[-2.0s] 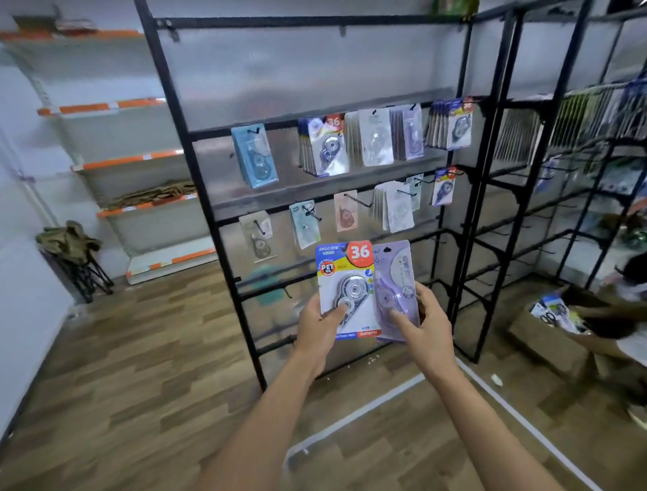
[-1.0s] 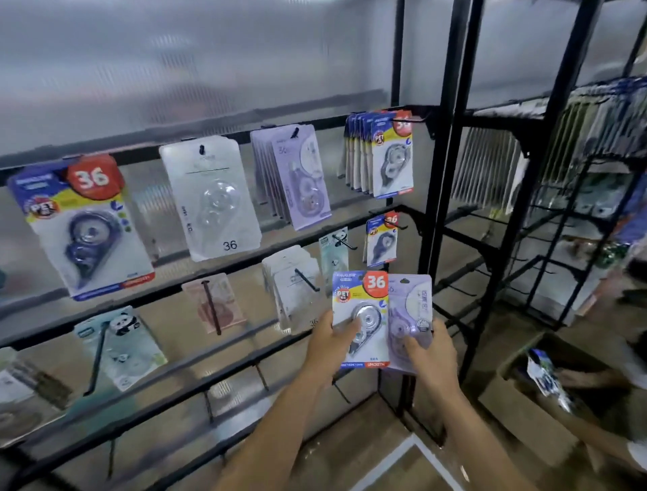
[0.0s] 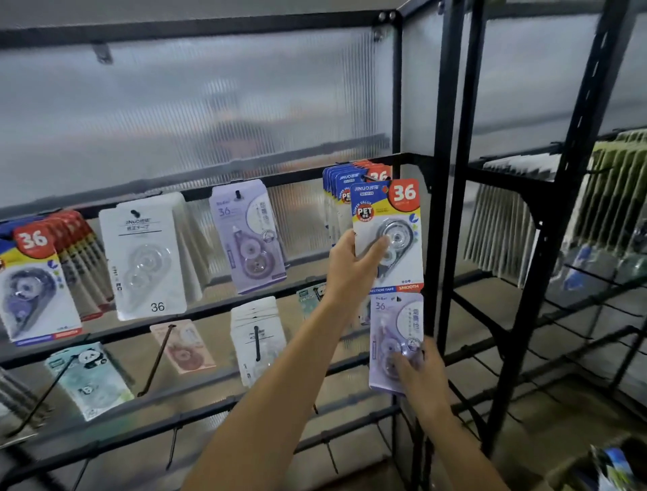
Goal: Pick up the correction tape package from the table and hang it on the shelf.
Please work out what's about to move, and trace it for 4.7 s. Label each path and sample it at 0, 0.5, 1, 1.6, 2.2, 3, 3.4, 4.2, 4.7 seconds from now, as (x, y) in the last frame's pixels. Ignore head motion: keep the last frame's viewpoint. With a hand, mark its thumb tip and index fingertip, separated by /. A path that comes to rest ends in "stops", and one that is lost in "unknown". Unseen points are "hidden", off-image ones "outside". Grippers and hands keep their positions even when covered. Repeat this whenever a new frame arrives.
blue, red and white correction tape package: (388, 237) (392, 226) (371, 214) stops
purple correction tape package: (396, 342) (394, 336) (390, 342) (262, 260) (244, 237) (242, 244) stops
left hand: (387, 238)/(382, 234) (390, 229)/(384, 226) (369, 217)/(352, 232) (245, 229)/(222, 201) (243, 242)/(223, 214) (150, 376)/(149, 336) outside unknown
right hand: (390, 352)/(401, 339) (390, 343)/(400, 329) (387, 348)/(396, 335) (268, 263)/(278, 225) (248, 238)/(261, 206) (187, 381)/(181, 342) outside unknown

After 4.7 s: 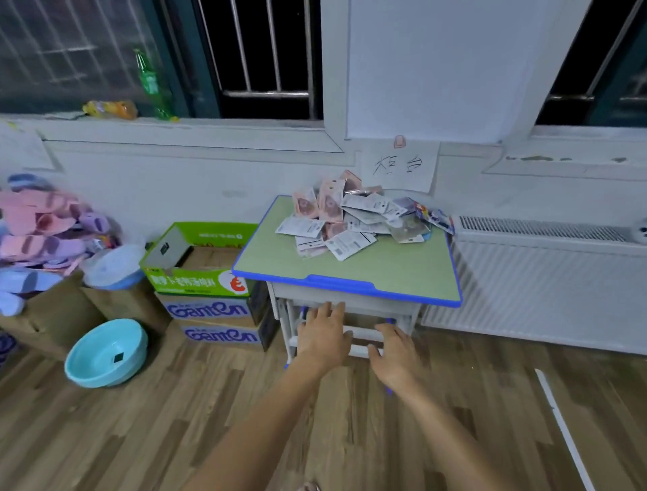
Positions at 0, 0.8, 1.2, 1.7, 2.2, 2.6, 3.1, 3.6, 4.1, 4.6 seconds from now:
purple correction tape package: (300, 227) (300, 227) (304, 232) (314, 214) (381, 260) (524, 429) hidden hidden hidden hidden
teal panda correction tape package: (350, 243) (350, 243) (357, 240) (344, 255) (405, 286) outside hidden hidden hidden hidden
left hand: (350, 328)/(340, 299) (292, 238)/(303, 213) (293, 239)/(302, 218) (302, 220)/(300, 220) (376, 257)/(384, 249) (504, 447)/(525, 429) unknown
right hand: (369, 341)/(376, 321) (336, 234)/(359, 229) (331, 240)/(362, 235) (349, 251)/(351, 256) (410, 288)/(399, 293) outside unknown

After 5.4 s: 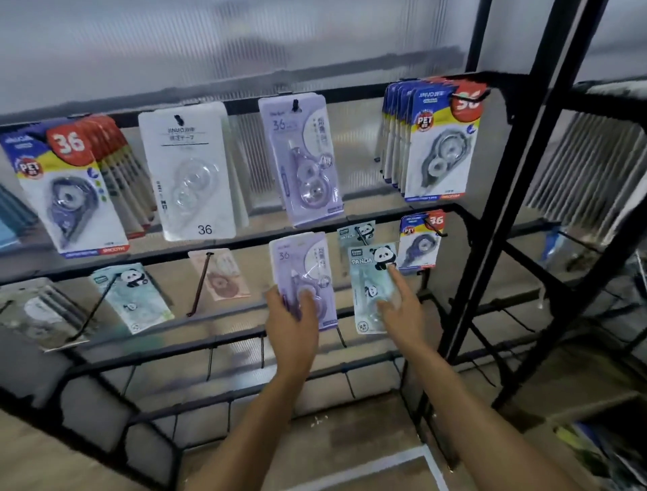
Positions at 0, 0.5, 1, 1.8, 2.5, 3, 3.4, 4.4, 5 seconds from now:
purple correction tape package: (303, 282) (319, 287) (351, 333) (349, 376) (344, 349) (335, 336) stops
teal panda correction tape package: (375, 289) (363, 259) (358, 249) stops
left hand: (303, 289)/(292, 288) (325, 292)/(304, 286) (355, 331)/(343, 322) (349, 374)/(341, 371) (333, 382)/(320, 375) (333, 367)/(319, 356) (234, 457)/(222, 439) unknown
right hand: (382, 302)/(387, 268) (369, 275)/(371, 239) (372, 340)/(364, 323) (356, 356)/(356, 365) (353, 339)/(355, 349) (347, 345)/(348, 338) (244, 456)/(237, 459) unknown

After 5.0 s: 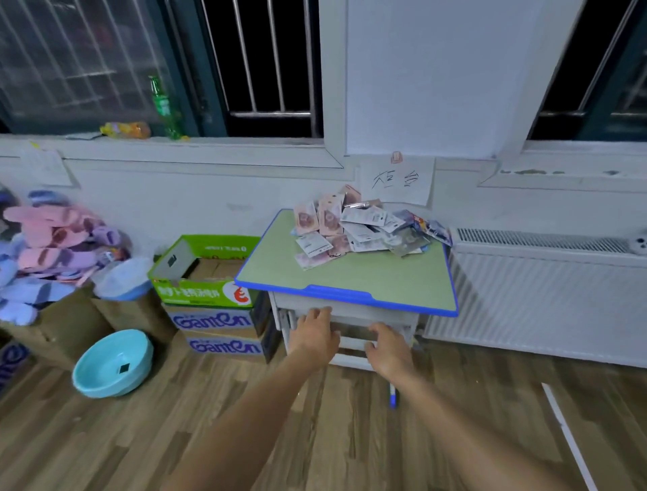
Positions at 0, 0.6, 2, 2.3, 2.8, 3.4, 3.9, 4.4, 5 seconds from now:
pink correction tape package: (305, 218) (305, 218) (307, 203) (312, 186) (365, 193) (564, 372) outside hidden hidden
pink correction tape package: (331, 219) (331, 219) (325, 216) (330, 199) (378, 210) (573, 444) hidden hidden hidden
left hand: (337, 328)/(327, 307) (328, 238)/(329, 223) (314, 218)/(297, 207) (318, 204)/(300, 188) (369, 211)/(356, 189) (555, 392)/(558, 352) outside unknown
right hand: (368, 340)/(370, 326) (366, 240)/(368, 233) (333, 216)/(336, 213) (340, 200)/(338, 201) (393, 211)/(389, 212) (628, 489)/(606, 478) unknown

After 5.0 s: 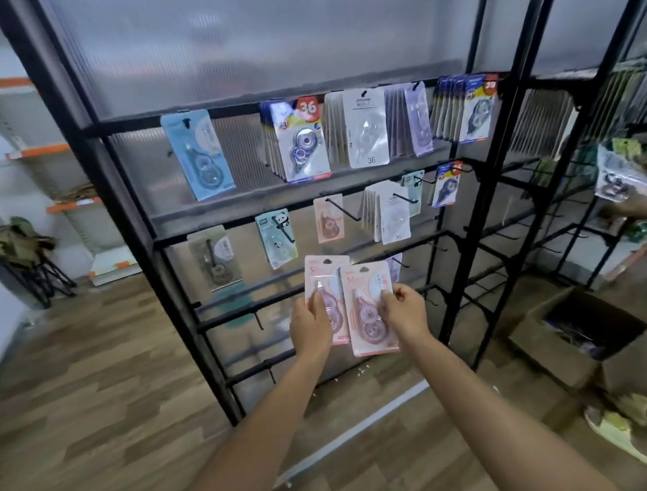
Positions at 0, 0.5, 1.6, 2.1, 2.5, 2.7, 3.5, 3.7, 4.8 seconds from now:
pink correction tape package: (328, 300) (335, 249) (350, 233) (367, 245) (346, 230) (339, 222) (334, 220) (334, 220) hidden
pink correction tape package: (370, 309) (372, 237) (344, 200) (354, 190) (354, 190) hidden hidden hidden hidden
left hand: (315, 290)/(317, 302) (323, 243)/(320, 250) (334, 233)/(334, 236) (352, 248)/(353, 248) (337, 230)/(334, 237) (329, 222)/(329, 232) (316, 296)/(298, 295) (273, 378)/(253, 378) unknown
right hand: (384, 294)/(379, 296) (379, 241)/(377, 242) (343, 214)/(342, 221) (360, 217)/(359, 217) (367, 223)/(364, 227) (369, 233)/(367, 240) (326, 295)/(321, 301) (280, 365)/(277, 375) unknown

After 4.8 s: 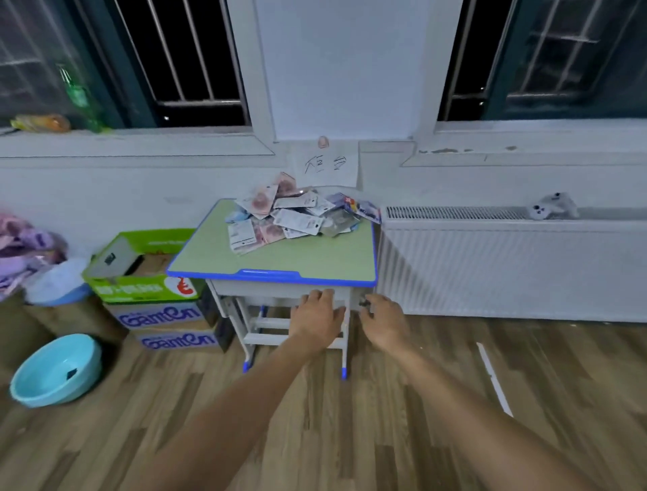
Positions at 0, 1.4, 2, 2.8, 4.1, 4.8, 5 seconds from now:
pink correction tape package: (262, 200) (262, 174) (241, 161) (321, 198) hidden hidden hidden
gray correction tape package: hidden (291, 217) (283, 194) (369, 285) hidden hidden hidden
left hand: (341, 306)/(329, 292) (268, 199)/(254, 198) (254, 192)/(248, 191) (360, 256)/(366, 247) unknown
right hand: (362, 306)/(365, 302) (303, 225)/(299, 217) (292, 185)/(293, 191) (397, 272)/(385, 275) unknown

